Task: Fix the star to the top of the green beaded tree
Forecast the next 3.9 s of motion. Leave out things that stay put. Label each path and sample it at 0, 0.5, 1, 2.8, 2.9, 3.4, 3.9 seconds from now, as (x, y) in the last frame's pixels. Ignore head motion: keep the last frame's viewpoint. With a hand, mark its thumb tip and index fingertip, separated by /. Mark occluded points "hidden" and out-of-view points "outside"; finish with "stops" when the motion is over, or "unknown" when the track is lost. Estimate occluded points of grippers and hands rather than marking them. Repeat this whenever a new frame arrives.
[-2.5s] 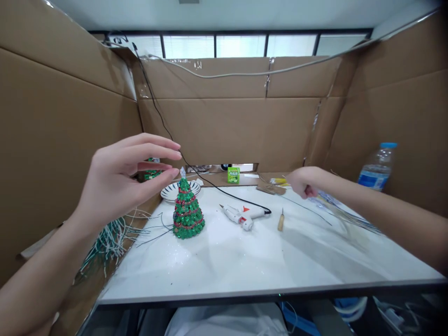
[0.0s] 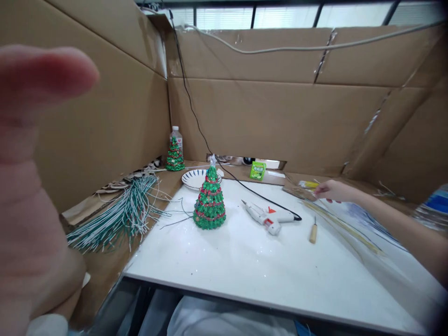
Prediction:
right hand: (318, 196)/(316, 198) (325, 180)/(323, 182) (400, 117)/(401, 105) (317, 193)/(315, 194) (319, 194)/(316, 195) (319, 193)/(311, 191) (306, 200)/(301, 199)

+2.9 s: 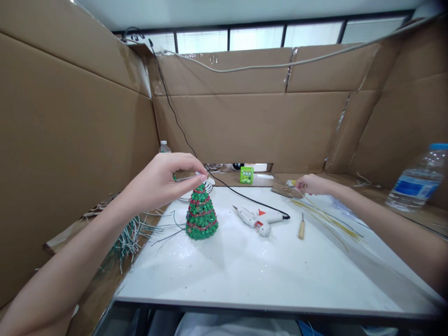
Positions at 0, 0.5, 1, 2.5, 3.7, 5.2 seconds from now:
single gold wire strip: hidden hidden hidden hidden (245, 141) (267, 205)
left hand: (205, 178)/(209, 180) (205, 178)/(208, 181) (205, 180)/(208, 182) (208, 182)/(209, 185) (215, 183)/(213, 195) (210, 179)/(211, 166)
right hand: (303, 192)/(301, 193) (303, 191)/(296, 189) (292, 198)/(288, 198) (287, 195)/(287, 197) (250, 125)/(250, 125) (253, 200)/(258, 206)

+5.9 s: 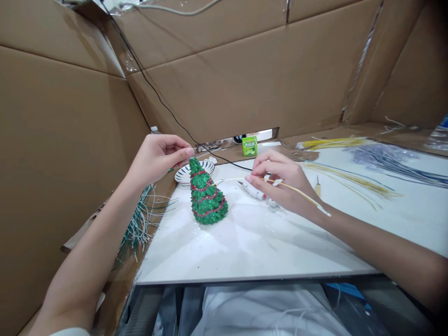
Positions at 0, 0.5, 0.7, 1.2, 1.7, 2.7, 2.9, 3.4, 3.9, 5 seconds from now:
green beaded tree with red garland: (206, 195) (207, 197) (205, 197) (203, 198) (199, 196) (200, 197) (199, 197) stops
single gold wire strip: (274, 182) (276, 182) (276, 182) (278, 181) (272, 185) (254, 198) (248, 204) (245, 204) (244, 203) (236, 209)
left hand: (194, 151)/(193, 154) (200, 154)/(192, 159) (198, 155)/(192, 158) (196, 156)/(190, 158) (189, 157)/(188, 156) (191, 154)/(187, 156) (190, 154)/(188, 155) (187, 155)/(187, 156) stops
right hand: (250, 179)/(254, 183) (251, 178)/(255, 182) (252, 177)/(256, 181) (252, 176)/(257, 181) (249, 181)/(252, 184) (238, 193)/(239, 193) (237, 202)/(237, 201) (237, 203)/(239, 203) (236, 201)/(239, 201) (229, 207)/(235, 211)

